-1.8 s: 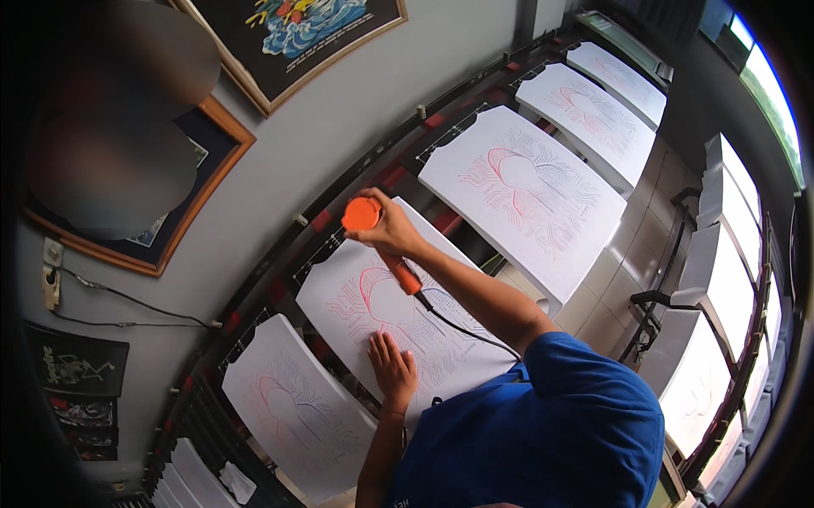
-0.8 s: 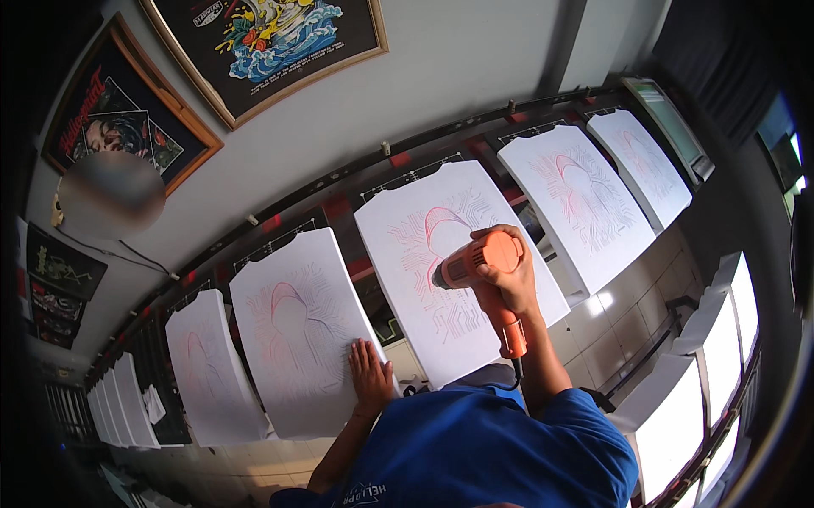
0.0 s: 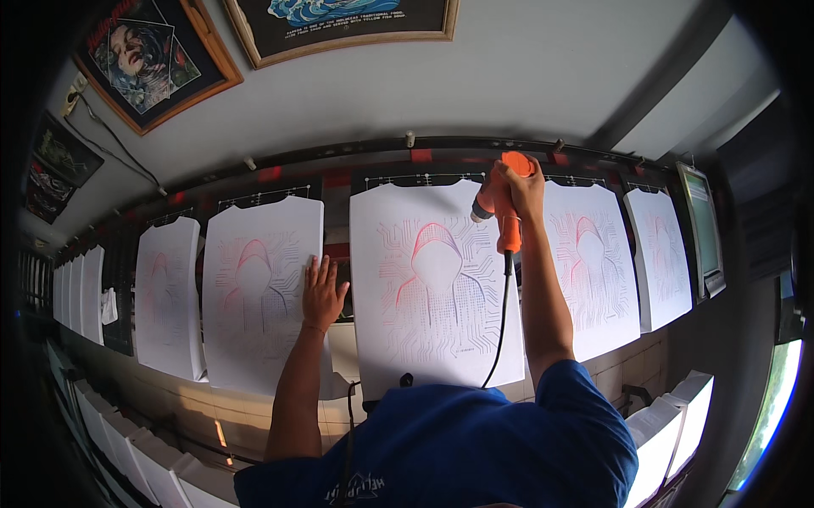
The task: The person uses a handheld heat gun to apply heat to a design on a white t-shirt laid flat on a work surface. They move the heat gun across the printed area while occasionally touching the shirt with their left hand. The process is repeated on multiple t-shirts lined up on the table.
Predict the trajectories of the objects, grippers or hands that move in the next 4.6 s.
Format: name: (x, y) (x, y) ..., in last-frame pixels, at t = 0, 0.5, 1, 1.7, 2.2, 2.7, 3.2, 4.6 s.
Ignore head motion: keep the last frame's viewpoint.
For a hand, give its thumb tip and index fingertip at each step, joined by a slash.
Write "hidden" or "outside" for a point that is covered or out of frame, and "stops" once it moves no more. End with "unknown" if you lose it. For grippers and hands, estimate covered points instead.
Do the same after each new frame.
orange heat gun: (504, 194) (493, 197) (495, 208) (466, 202) (488, 229) (498, 264) (478, 235) (435, 222)
left hand: (345, 284)/(333, 264) (347, 284)/(332, 271) (347, 284)/(333, 278) (348, 283)/(333, 280) (347, 283)/(334, 280) (347, 283)/(333, 281) (348, 283)/(334, 280) (326, 296)/(311, 277)
right hand: (496, 163)/(516, 155) (485, 175)/(498, 161) (485, 187)/(498, 172) (452, 186)/(463, 166) (471, 217)/(485, 193) (480, 255)/(495, 228) (465, 221)/(480, 196) (416, 212)/(431, 184)

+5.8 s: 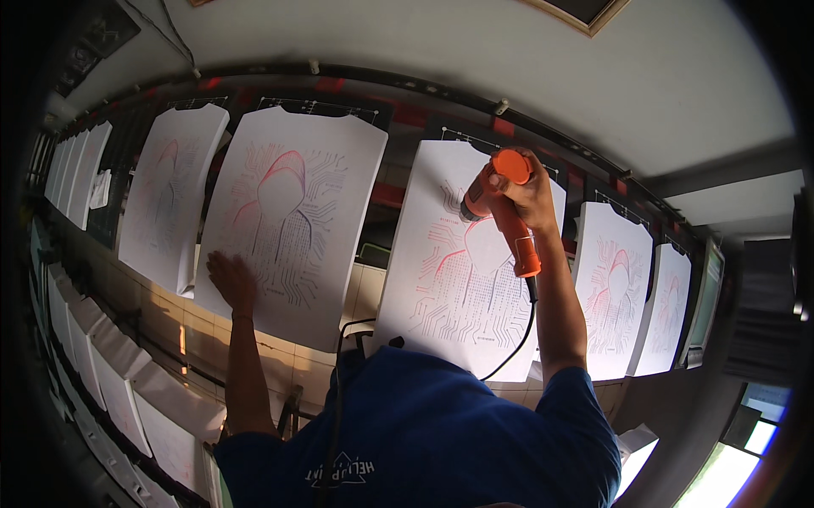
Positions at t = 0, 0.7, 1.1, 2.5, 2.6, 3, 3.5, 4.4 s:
orange heat gun: (499, 198) (483, 181) (472, 175) (459, 226) (463, 228) (485, 242) (454, 262) (481, 257)
left hand: (236, 259)/(214, 252) (321, 190)/(300, 170) (342, 217)/(328, 189) (336, 277)/(313, 253) (342, 285)/(318, 260) (286, 291)/(259, 281) (278, 293)/(255, 294) (277, 292)/(253, 296)
right hand: (489, 179)/(501, 156) (474, 161)/(491, 139) (459, 158)/(478, 133) (439, 215)/(456, 178) (445, 215)/(458, 180) (468, 229)/(479, 195) (439, 251)/(444, 214) (473, 240)/(485, 206)

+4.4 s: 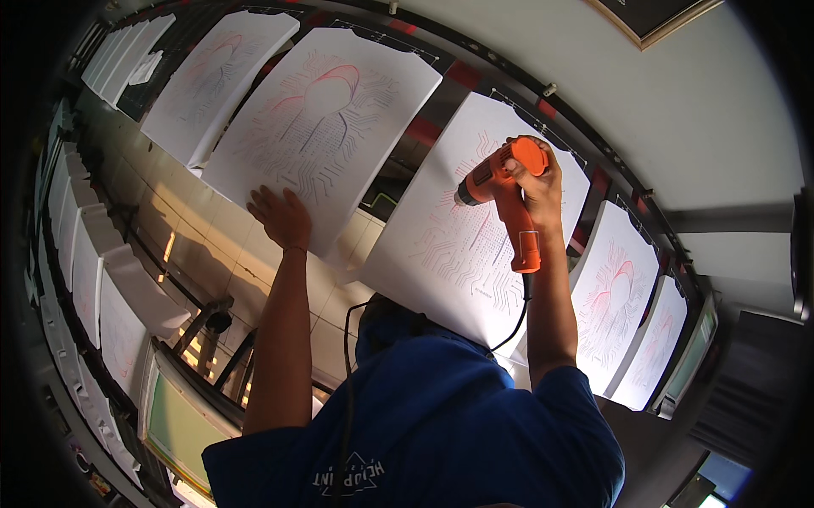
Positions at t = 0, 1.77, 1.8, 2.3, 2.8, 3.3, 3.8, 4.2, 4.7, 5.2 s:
orange heat gun: (506, 187) (511, 227) (511, 231) (495, 229) (473, 217) (453, 238) (470, 244) (472, 250) (480, 274) (511, 258)
right hand: (505, 163)/(521, 143) (503, 213)/(519, 181) (503, 216)/(517, 184) (484, 220)/(501, 185) (457, 208)/(475, 169) (433, 237)/(448, 189) (449, 241)/(468, 197) (455, 252)/(476, 205) (465, 278)/(482, 231) (493, 253)/(518, 214)

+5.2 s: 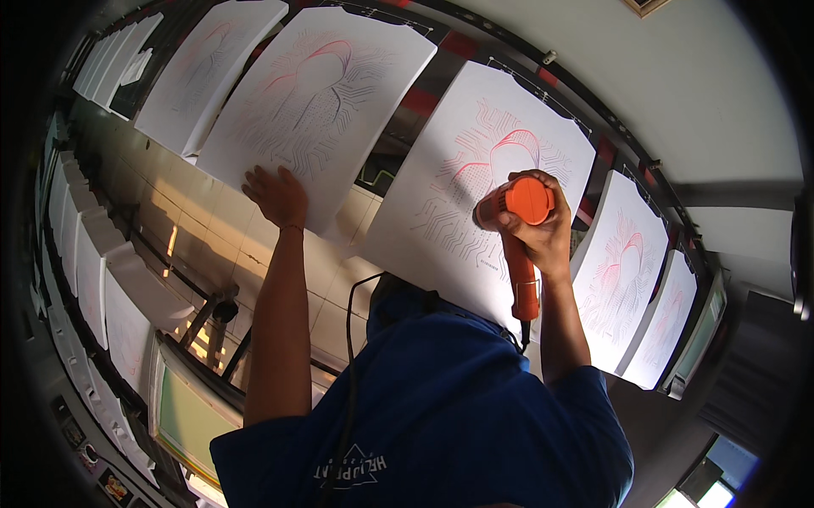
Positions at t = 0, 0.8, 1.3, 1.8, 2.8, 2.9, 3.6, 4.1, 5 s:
orange heat gun: (515, 225) (547, 188) (551, 226) (553, 220) (577, 210) (581, 216) (584, 190) (588, 187) (607, 177)
left hand: (281, 169)/(255, 168) (289, 171)/(264, 166) (417, 192)/(408, 159) (460, 183)/(458, 148) (479, 161)/(483, 130) (474, 181)/(480, 148) (448, 251)/(450, 217) (462, 264)/(457, 229) (479, 135)/(475, 104)
right hand: (496, 220)/(520, 179) (539, 171)/(559, 152) (539, 210)/(556, 186) (543, 203)/(560, 180) (572, 193)/(592, 180) (575, 199)/(594, 187) (582, 172)/(596, 155) (581, 162)/(585, 146) (601, 159)/(611, 144)

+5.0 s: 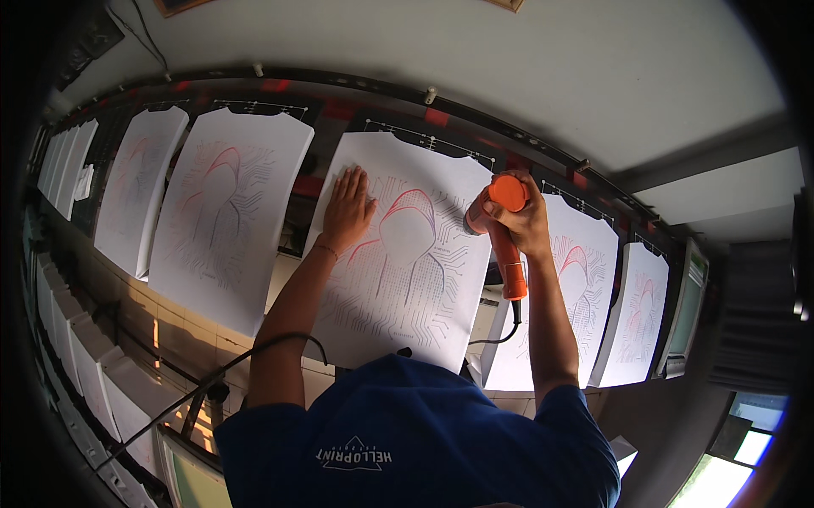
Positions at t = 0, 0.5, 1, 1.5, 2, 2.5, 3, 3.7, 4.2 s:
orange heat gun: (499, 221) (496, 213) (503, 197) (438, 168) (377, 152) (389, 160) (566, 355) (623, 354) (653, 262)
left hand: (374, 203)/(363, 173) (383, 212)/(374, 181) (384, 208)/(376, 179) (375, 280)/(364, 248) (337, 319)/(311, 297) (331, 311)/(307, 291) (395, 309)/(385, 281) (503, 342)/(500, 320) (477, 261)/(474, 237)
right hand: (484, 206)/(500, 179) (487, 194)/(501, 170) (488, 178)/(509, 157) (424, 145)/(441, 124) (355, 136)/(373, 108) (364, 143)/(388, 114) (578, 350)/(580, 322) (640, 350)/(639, 335) (666, 248)/(666, 236)

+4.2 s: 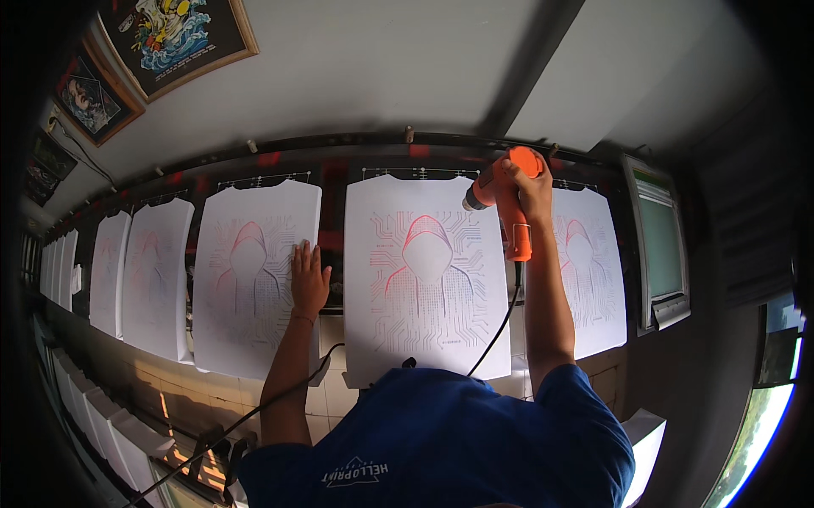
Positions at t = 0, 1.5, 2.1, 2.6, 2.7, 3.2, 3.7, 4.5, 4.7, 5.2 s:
orange heat gun: (506, 190) (481, 217) (474, 227) (460, 201) (458, 198) (463, 205) (443, 205) (426, 211) (422, 210) (410, 196)
left hand: (327, 267)/(315, 247) (326, 269)/(314, 245) (326, 268)/(314, 246) (327, 267)/(314, 246) (327, 268)/(314, 246) (327, 268)/(314, 246) (330, 269)/(316, 245) (301, 310)/(279, 295) (267, 326)/(243, 319) (256, 318)/(233, 316)
right hand: (505, 164)/(517, 152) (469, 201)/(480, 183) (463, 215)/(472, 192) (445, 187)/(456, 165) (445, 181)/(456, 161) (452, 185)/(460, 170) (430, 185)/(443, 167) (409, 198)/(422, 174) (410, 194)/(421, 173) (394, 181)/(407, 160)

